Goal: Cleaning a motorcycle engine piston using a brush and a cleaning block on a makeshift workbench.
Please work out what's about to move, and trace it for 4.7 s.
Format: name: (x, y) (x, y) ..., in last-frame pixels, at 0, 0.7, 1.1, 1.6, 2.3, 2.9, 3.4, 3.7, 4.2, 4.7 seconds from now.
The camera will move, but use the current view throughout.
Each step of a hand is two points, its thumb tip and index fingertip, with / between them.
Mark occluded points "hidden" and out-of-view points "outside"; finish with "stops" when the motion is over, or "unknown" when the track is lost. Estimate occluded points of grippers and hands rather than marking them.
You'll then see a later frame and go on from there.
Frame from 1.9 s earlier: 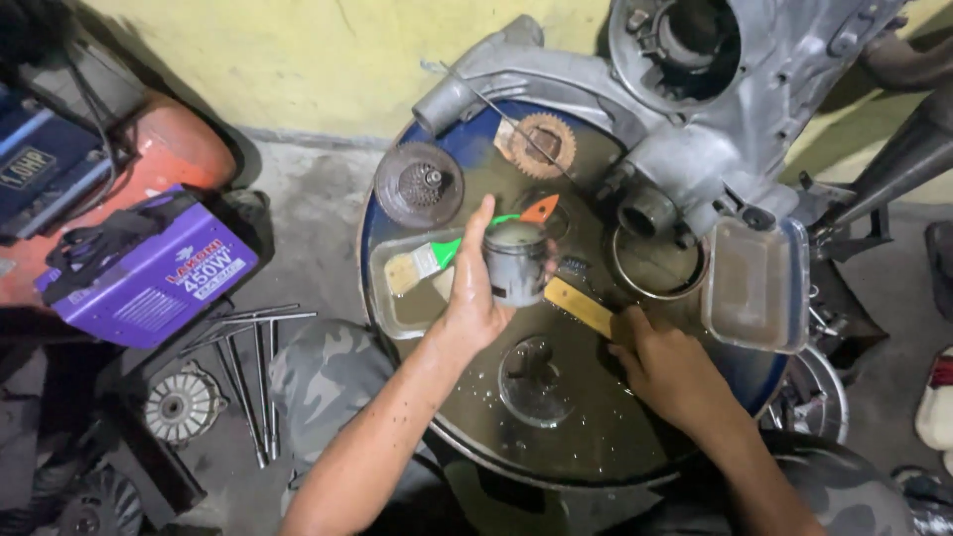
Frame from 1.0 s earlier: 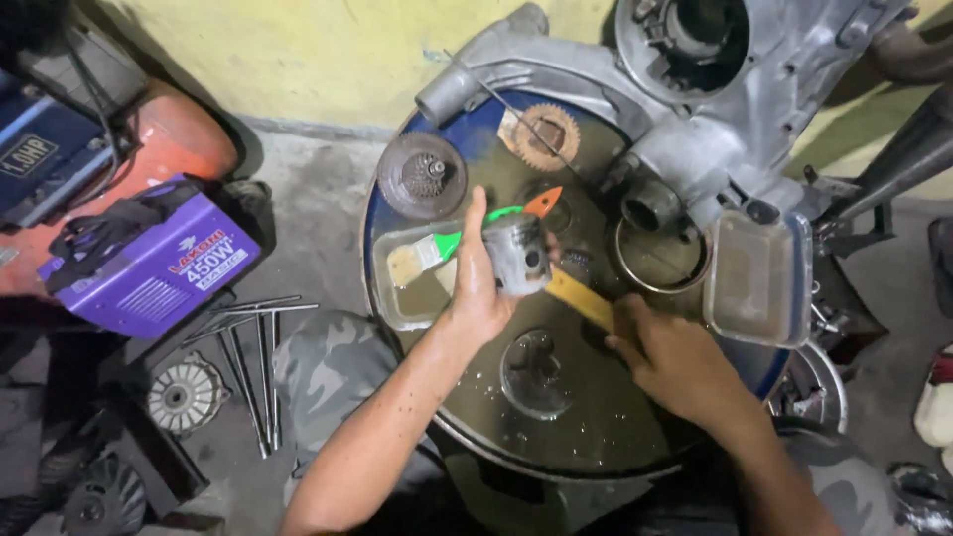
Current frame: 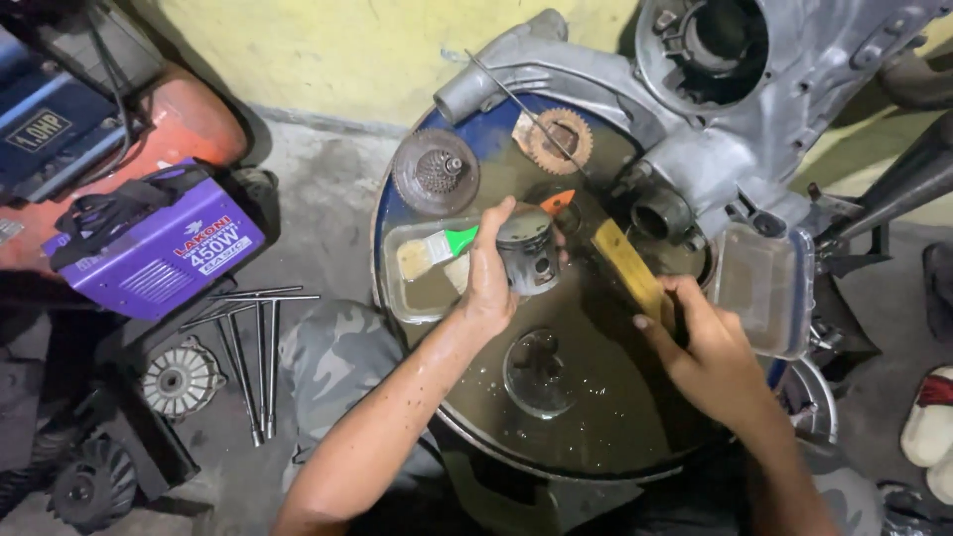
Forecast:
metal engine piston: (527, 253) (552, 279) (580, 284) (599, 281) (590, 285) (590, 285) (598, 298) (594, 304) (590, 296) (594, 315)
wooden-handled wire brush: (640, 280) (632, 282) (624, 316) (636, 311) (619, 317) (612, 325) (666, 291) (662, 290) (612, 327) (664, 295)
left hand: (510, 200)/(547, 223) (534, 217)/(569, 235) (580, 244)/(612, 263) (588, 243)/(621, 259) (584, 246)/(605, 265) (581, 239)/(612, 260) (588, 247)/(616, 270) (588, 244)/(614, 274) (584, 270)/(610, 280) (602, 254)/(619, 285)
right hand: (643, 318)/(654, 295) (620, 310)/(641, 280) (646, 259)/(660, 308) (668, 253)/(674, 281) (625, 255)/(654, 284) (631, 264)/(649, 295) (702, 232)/(710, 261) (691, 233)/(702, 264) (631, 269)/(650, 299) (693, 242)/(702, 264)

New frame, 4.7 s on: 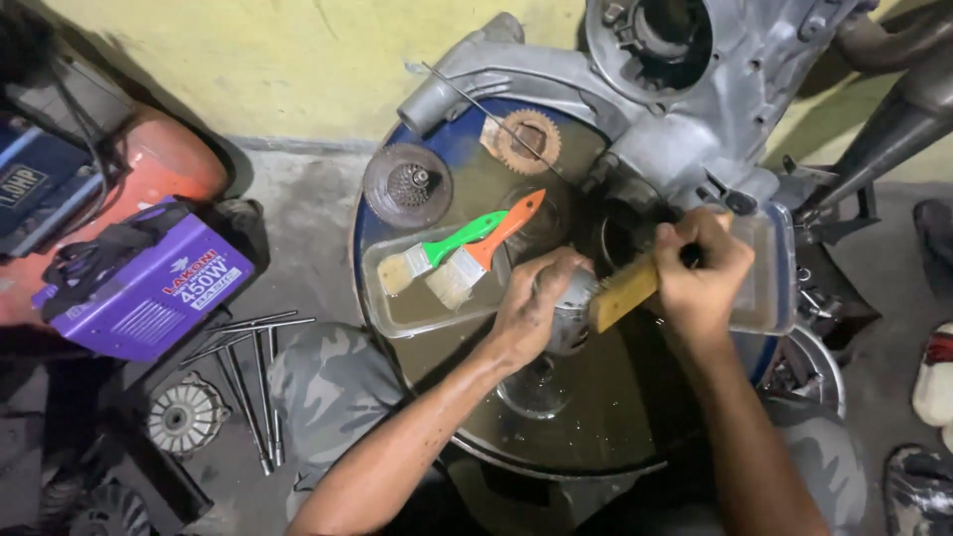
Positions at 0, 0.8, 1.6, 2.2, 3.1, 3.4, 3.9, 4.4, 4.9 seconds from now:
metal engine piston: (570, 308) (569, 298) (529, 246) (539, 243) (531, 255) (548, 249) (575, 280) (573, 283) (568, 292)
wooden-handled wire brush: (642, 280) (612, 307) (634, 269) (596, 335) (590, 293) (598, 273) (606, 304) (630, 295) (654, 278)
left hand: (570, 247)/(593, 276) (563, 253)/(589, 277) (556, 252)/(532, 202) (576, 272)/(539, 210) (507, 220)/(526, 216) (532, 214)/(561, 222) (581, 244)/(588, 243) (577, 254)/(581, 260) (572, 254)/(577, 255)
right hand: (664, 225)/(676, 245) (630, 249)/(639, 276) (637, 281)/(644, 256) (599, 356)/(599, 326) (578, 305)/(583, 275) (613, 239)/(607, 263) (643, 230)/(645, 282) (669, 222)/(666, 262) (691, 223)/(701, 262)

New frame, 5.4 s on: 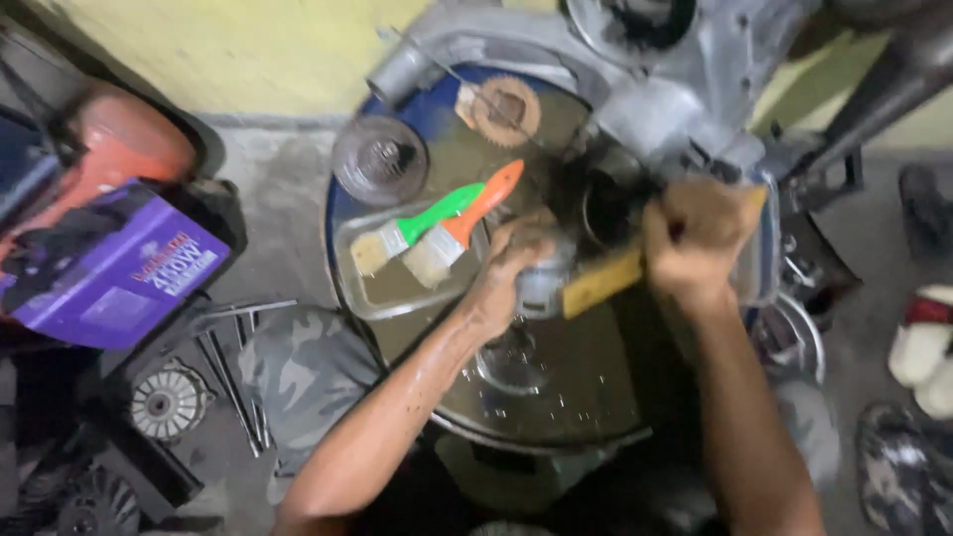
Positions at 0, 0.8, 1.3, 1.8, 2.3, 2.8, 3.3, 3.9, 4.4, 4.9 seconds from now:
metal engine piston: (543, 280) (545, 285) (551, 282) (495, 222) (494, 229) (546, 263) (536, 252) (534, 252) (550, 272) (549, 265)
wooden-handled wire brush: (631, 266) (630, 255) (615, 284) (619, 278) (593, 312) (603, 287) (588, 266) (600, 265) (619, 259) (573, 292)
left hand: (553, 237)/(545, 218) (560, 246)/(583, 247) (530, 213)/(576, 254) (508, 214)/(520, 193) (459, 181)/(516, 180) (544, 223)/(571, 249) (537, 226)/(558, 230) (521, 209)/(558, 224) (560, 233)/(570, 267) (550, 227)/(575, 238)
right hand: (660, 206)/(677, 245) (648, 206)/(668, 234) (631, 217)/(653, 254) (618, 281)/(624, 278) (600, 334)/(597, 304) (608, 226)/(633, 256) (606, 210)/(620, 232) (599, 203)/(632, 236) (637, 188)/(657, 230) (578, 224)/(596, 260)

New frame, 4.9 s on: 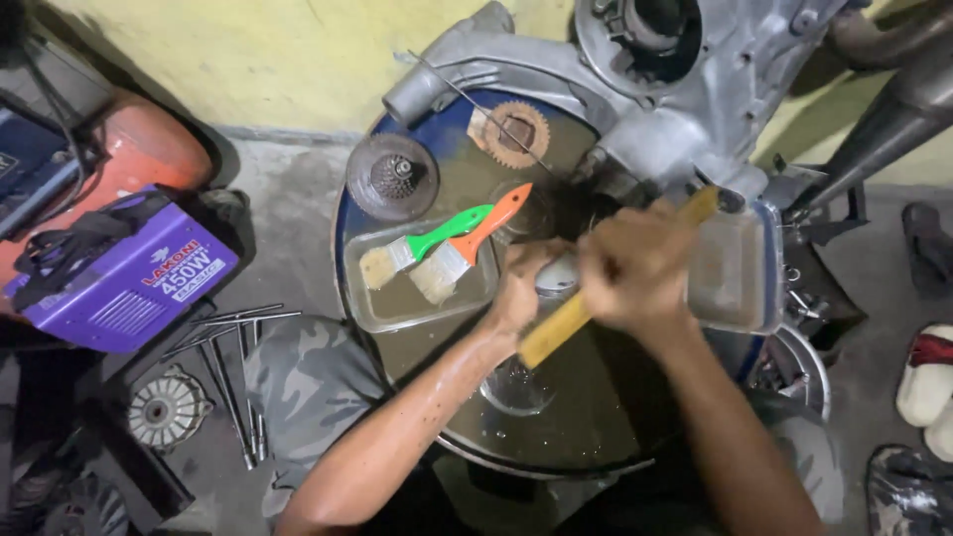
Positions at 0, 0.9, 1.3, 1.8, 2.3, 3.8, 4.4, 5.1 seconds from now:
metal engine piston: (557, 283) (549, 281) (551, 282) (552, 285) (524, 271) (529, 224) (524, 232) (522, 223)
wooden-handled wire brush: (581, 310) (568, 325) (613, 285) (577, 315) (629, 273) (644, 293) (602, 227) (627, 210)
left hand: (559, 245)/(583, 257) (557, 237)/(583, 245) (553, 245)/(581, 263) (553, 247)/(579, 256) (520, 218)/(545, 231) (538, 239)/(519, 185) (564, 263)/(526, 187) (562, 272)/(546, 212)
right hand: (587, 243)/(604, 280) (589, 253)/(609, 299) (649, 208)/(644, 246) (591, 236)/(610, 287) (651, 217)/(650, 247) (659, 332)/(641, 276) (604, 248)/(602, 221) (625, 235)/(630, 195)

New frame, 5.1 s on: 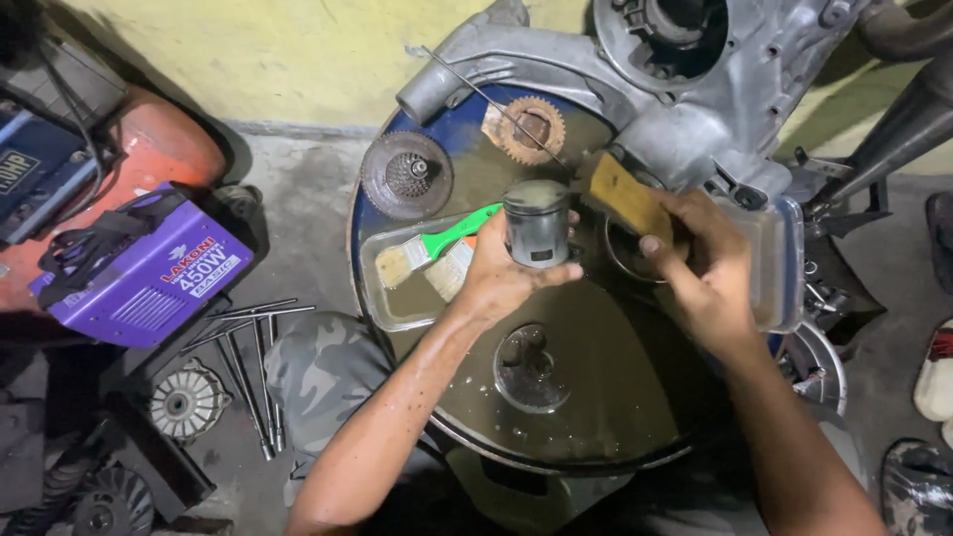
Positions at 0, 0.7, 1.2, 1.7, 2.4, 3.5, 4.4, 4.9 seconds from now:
metal engine piston: (538, 225) (546, 250) (571, 270) (574, 272) (575, 272) (564, 266) (571, 278) (566, 292)
wooden-handled wire brush: (646, 213) (616, 239) (635, 252) (625, 241) (628, 227) (623, 249) (638, 234) (650, 234)
left hand: (579, 274)/(562, 214) (584, 271)/(560, 204) (591, 306)/(570, 228) (596, 302)/(572, 230) (599, 299)/(568, 224) (601, 301)/(564, 222) (601, 315)/(582, 226) (551, 297)/(575, 223)
right hand: (644, 239)/(649, 197) (615, 258)/(628, 219) (571, 294)/(612, 271) (577, 296)/(590, 259) (578, 294)/(592, 225) (579, 299)/(586, 206) (589, 311)/(589, 220) (591, 317)/(585, 230)

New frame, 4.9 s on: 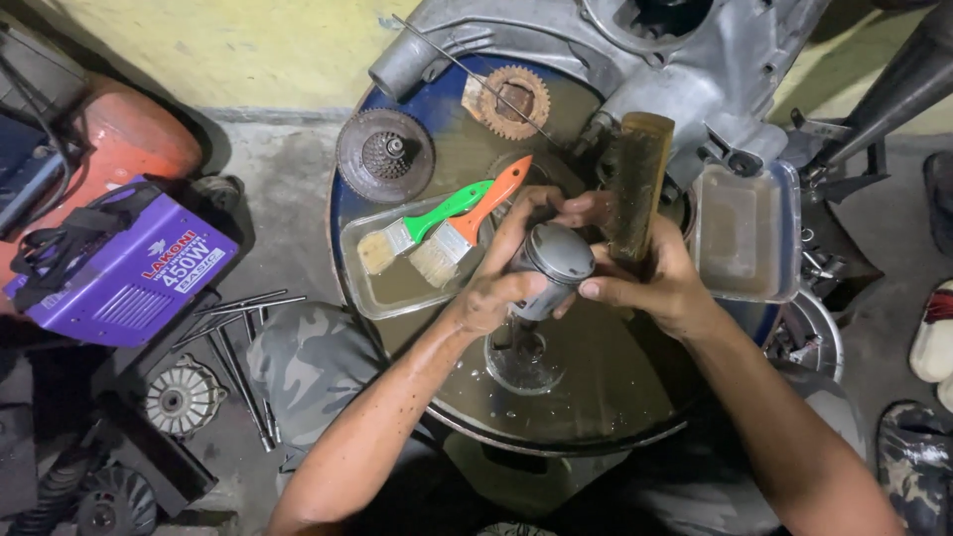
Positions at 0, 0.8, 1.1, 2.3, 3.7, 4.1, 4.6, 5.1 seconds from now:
metal engine piston: (549, 271) (548, 269) (548, 271) (547, 247) (549, 267) (553, 259) stops
wooden-handled wire brush: (636, 205) (633, 207) (634, 206) (635, 204) (587, 255) (594, 249) (601, 244) (599, 241)
left hand: (533, 277)/(558, 197) (535, 279)/(562, 209) (534, 279)/(563, 213) (586, 282)/(539, 200) (577, 286)/(557, 208) (590, 291)/(555, 197) (587, 286)/(550, 195) (585, 285)/(549, 192)
right hand: (576, 296)/(567, 204) (567, 298)/(571, 201) (564, 302)/(572, 206) (567, 281)/(591, 196) (557, 290)/(572, 204) (559, 293)/(578, 192) (570, 291)/(587, 191) (569, 288)/(589, 194)

